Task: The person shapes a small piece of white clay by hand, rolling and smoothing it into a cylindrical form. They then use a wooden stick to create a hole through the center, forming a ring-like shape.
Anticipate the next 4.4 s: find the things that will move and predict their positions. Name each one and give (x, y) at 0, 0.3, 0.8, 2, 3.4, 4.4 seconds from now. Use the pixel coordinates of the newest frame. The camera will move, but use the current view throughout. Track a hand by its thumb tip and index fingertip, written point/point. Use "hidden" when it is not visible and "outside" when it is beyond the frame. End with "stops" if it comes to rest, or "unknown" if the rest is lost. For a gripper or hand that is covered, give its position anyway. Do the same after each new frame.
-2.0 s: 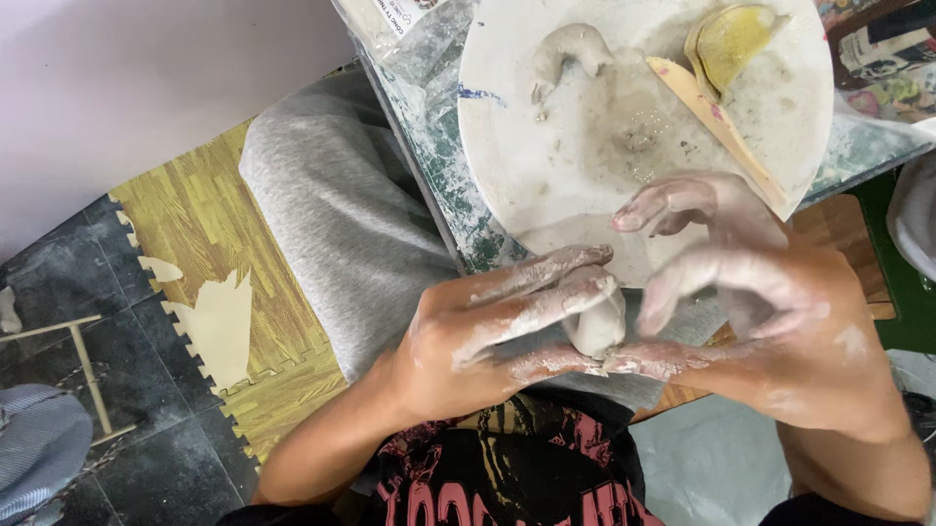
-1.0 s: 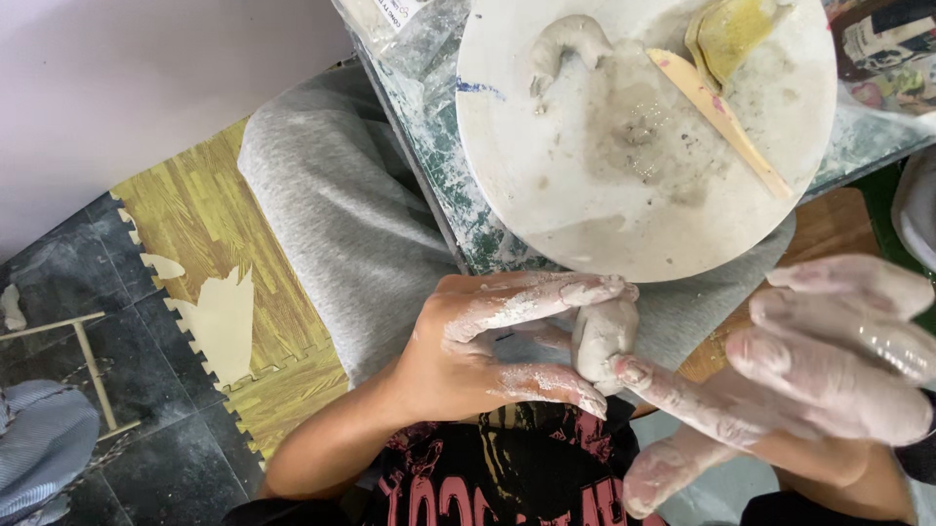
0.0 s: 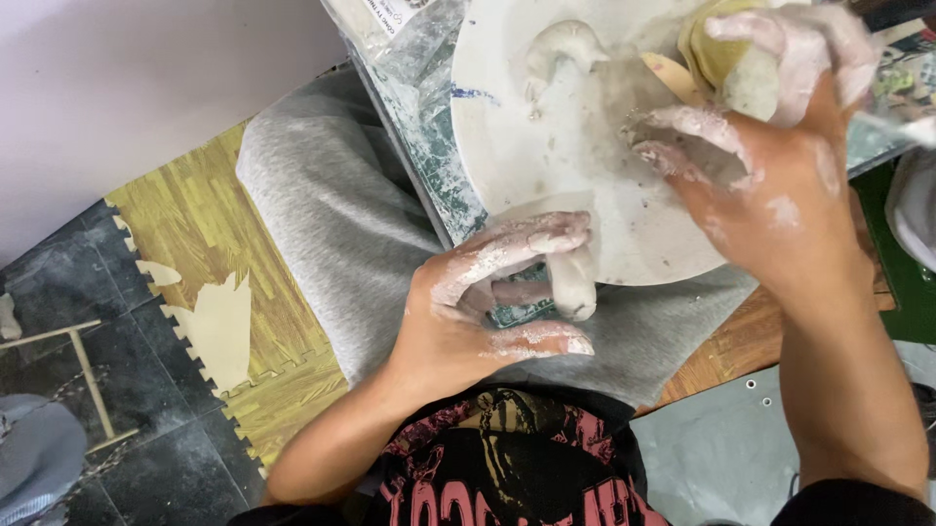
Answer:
small white clay roll: (572, 281) (571, 274) (569, 228) (580, 246) (601, 247) (607, 206)
left hand: (578, 347)/(572, 240) (579, 332)/(576, 242) (571, 275)/(577, 196) (584, 307)/(586, 203) (614, 302)/(620, 207) (603, 268)/(602, 167)
right hand: (671, 162)/(674, 138) (656, 154)/(669, 131) (644, 146)/(646, 105) (638, 134)/(649, 103) (645, 141)/(658, 117) (706, 112)/(708, 78)

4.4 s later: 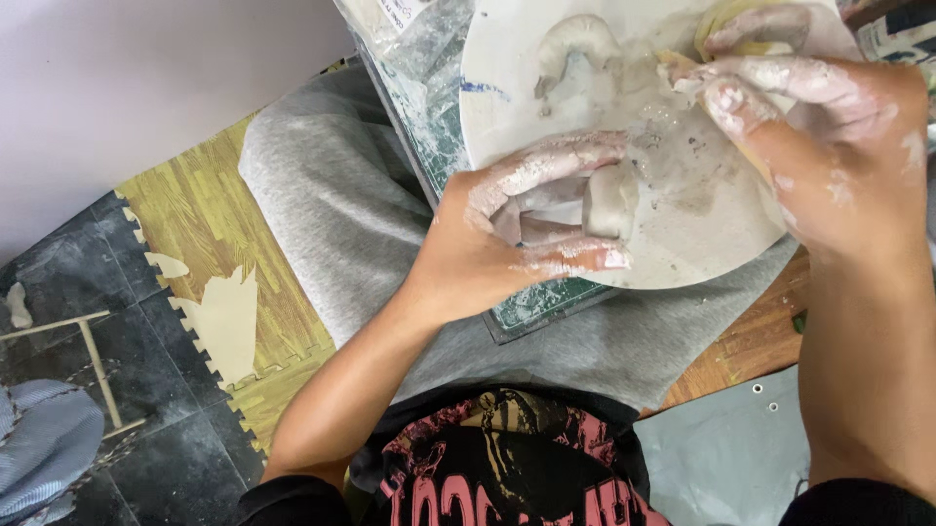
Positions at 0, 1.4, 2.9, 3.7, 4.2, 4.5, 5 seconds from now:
small white clay roll: (611, 202) (615, 232) (630, 311) (642, 294) (632, 290) (594, 260) (587, 253)
left hand: (607, 263)/(606, 164) (613, 303)/(621, 183) (597, 368)/(642, 267) (625, 367)/(647, 248) (627, 361)/(635, 236) (601, 336)/(593, 210) (600, 319)/(595, 194)
right hand: (711, 109)/(712, 75) (655, 278)/(667, 236) (716, 446)/(690, 324) (670, 459)/(702, 347) (634, 422)/(677, 304) (693, 201)/(711, 152) (665, 142)/(676, 104)

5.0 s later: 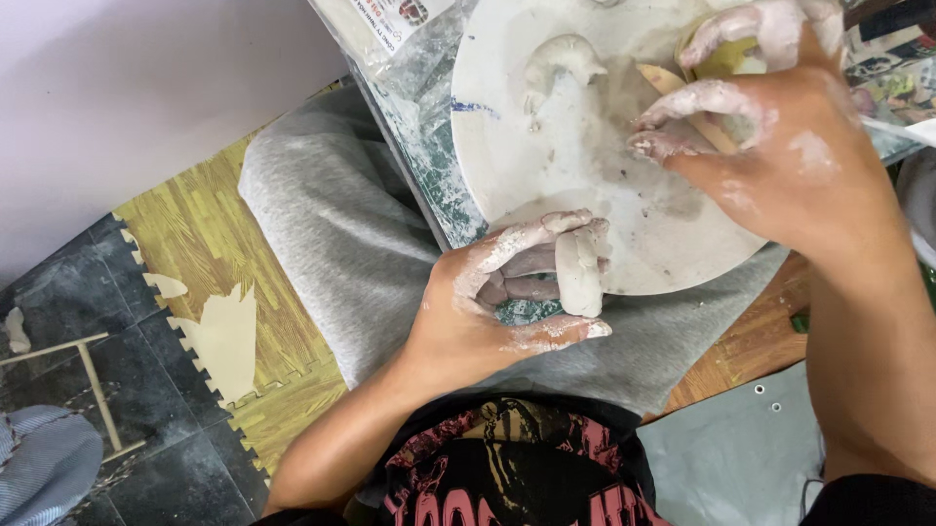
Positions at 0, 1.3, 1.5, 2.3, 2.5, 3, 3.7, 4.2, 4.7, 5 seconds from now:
small white clay roll: (578, 273) (594, 282) (597, 293) (601, 290) (596, 292) (599, 308) (612, 310) (609, 308) (616, 326) (618, 325)
left hand: (593, 338)/(584, 216) (587, 346)/(588, 229) (585, 355)/(590, 242) (604, 348)/(594, 236) (604, 345)/(582, 245) (586, 375)/(589, 254) (597, 379)/(598, 257) (606, 370)/(601, 254) (609, 392)/(609, 276) (611, 389)/(615, 272)
right hand: (651, 160)/(660, 124) (615, 346)/(642, 288) (601, 353)/(619, 303) (628, 336)/(656, 302) (636, 351)/(668, 285) (618, 417)/(643, 335) (618, 492)/(649, 345) (638, 477)/(656, 355) (619, 467)/(648, 372) (629, 475)/(666, 342)

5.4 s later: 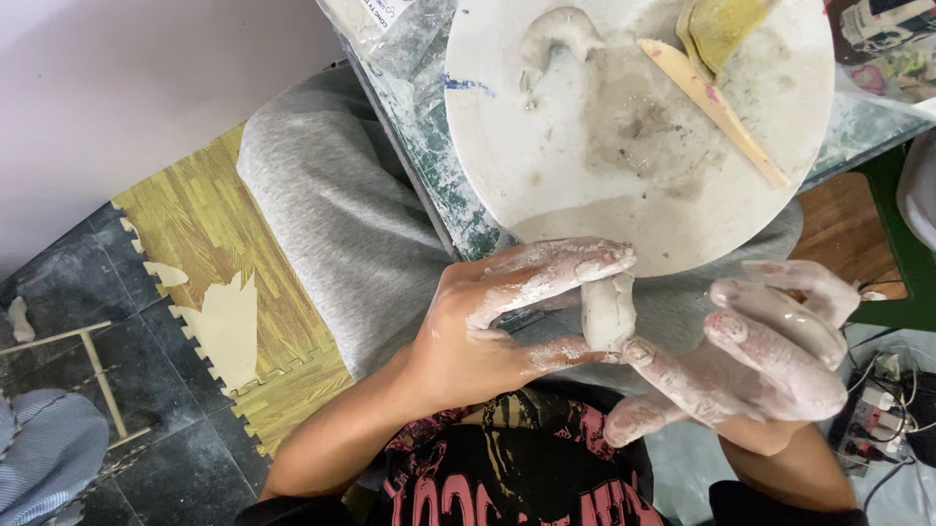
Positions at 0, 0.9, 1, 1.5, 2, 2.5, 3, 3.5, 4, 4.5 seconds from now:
small white clay roll: (607, 310) (573, 289) (573, 290) (579, 290) (579, 283) (571, 271) (579, 264) (589, 281) (593, 293) (601, 311)
left hand: (610, 362)/(615, 261) (577, 348)/(583, 246) (576, 351)/(582, 246) (572, 359)/(582, 237) (570, 332)/(579, 231) (557, 309)/(567, 219) (574, 313)/(575, 218) (585, 347)/(597, 233) (595, 372)/(602, 252) (612, 368)/(600, 292)
right hand: (602, 440)/(637, 360) (677, 151)/(678, 99) (672, 149)/(675, 85) (651, 214)/(657, 177) (661, 180)/(659, 157) (691, 131)/(690, 104) (628, 137)/(633, 105) (634, 303)/(660, 268) (629, 343)/(651, 314) (637, 358)/(661, 320)

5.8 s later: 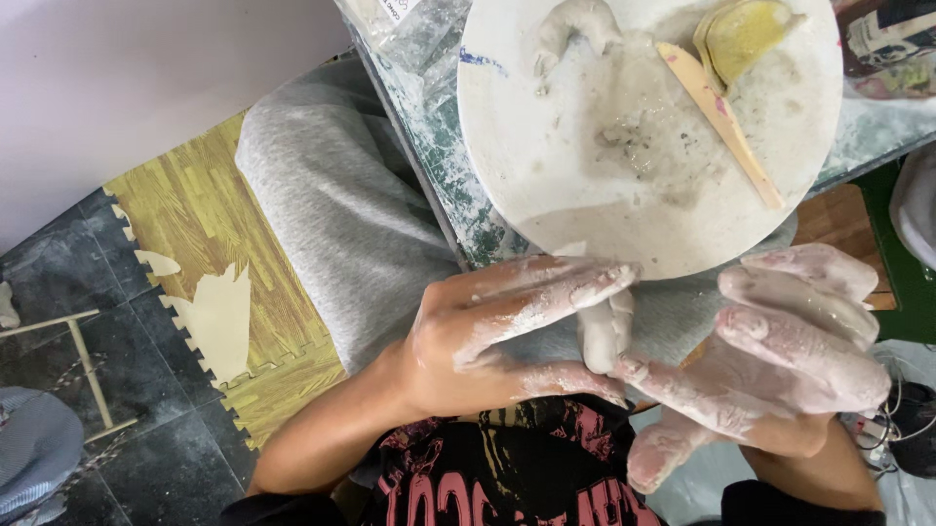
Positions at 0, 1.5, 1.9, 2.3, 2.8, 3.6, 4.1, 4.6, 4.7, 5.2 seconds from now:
small white clay roll: (605, 327) (589, 309) (585, 302) (580, 291) (593, 307) (610, 344) (596, 383) (591, 399) (591, 399) (612, 381)
left hand: (597, 407)/(604, 277) (582, 346)/(550, 252) (587, 346)/(549, 219) (581, 359)/(569, 228) (570, 377)/(581, 271) (580, 401)/(602, 309) (566, 421)/(608, 343) (557, 431)/(600, 362) (557, 431)/(600, 360) (569, 439)/(608, 343)
right hand: (620, 487)/(642, 383) (640, 172)/(638, 91) (626, 171)/(648, 109) (636, 145)/(639, 116) (642, 365)/(666, 325) (609, 397)/(644, 368) (611, 426)/(636, 390) (612, 429)/(661, 390) (617, 426)/(684, 377) (621, 479)/(699, 437)

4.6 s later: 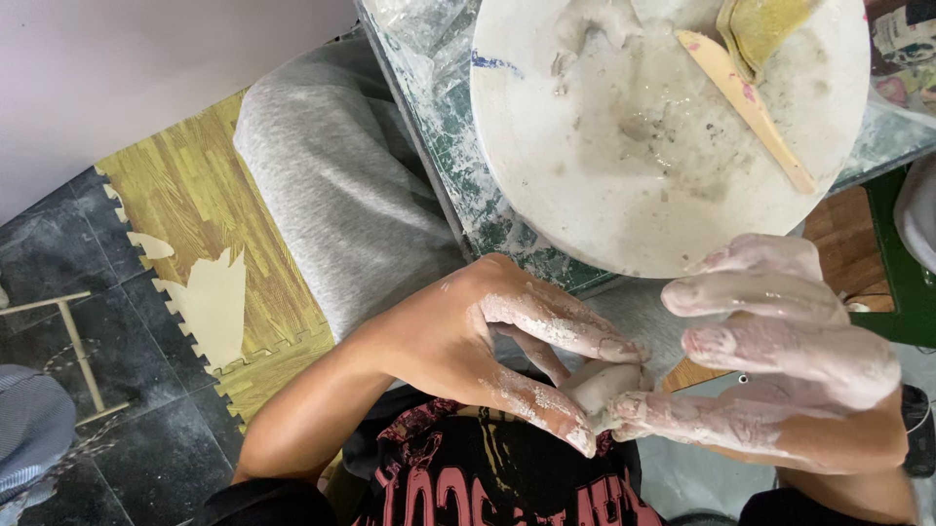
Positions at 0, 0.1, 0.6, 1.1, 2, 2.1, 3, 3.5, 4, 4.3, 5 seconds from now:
small white clay roll: (604, 392) (604, 392) (627, 375) (628, 361) (582, 268) (580, 271) (565, 249) (566, 249) (568, 252) stops
left hand: (568, 424)/(614, 355) (568, 423)/(613, 353) (581, 433)/(626, 335) (588, 419)/(623, 318) (580, 329)/(583, 243) (578, 330)/(581, 241) (567, 306)/(569, 209) (569, 304)/(573, 208) (571, 307)/(574, 212) (572, 308)/(576, 211) (576, 311)/(575, 222)
right hand: (624, 423)/(680, 385) (629, 420)/(705, 372) (630, 474)/(720, 434) (633, 424)/(683, 367) (657, 149)/(663, 114) (654, 150)/(662, 113) (684, 169)/(662, 101) (652, 194)/(656, 144) (687, 188)/(695, 128) (685, 183)/(704, 139) (699, 217)/(706, 195)

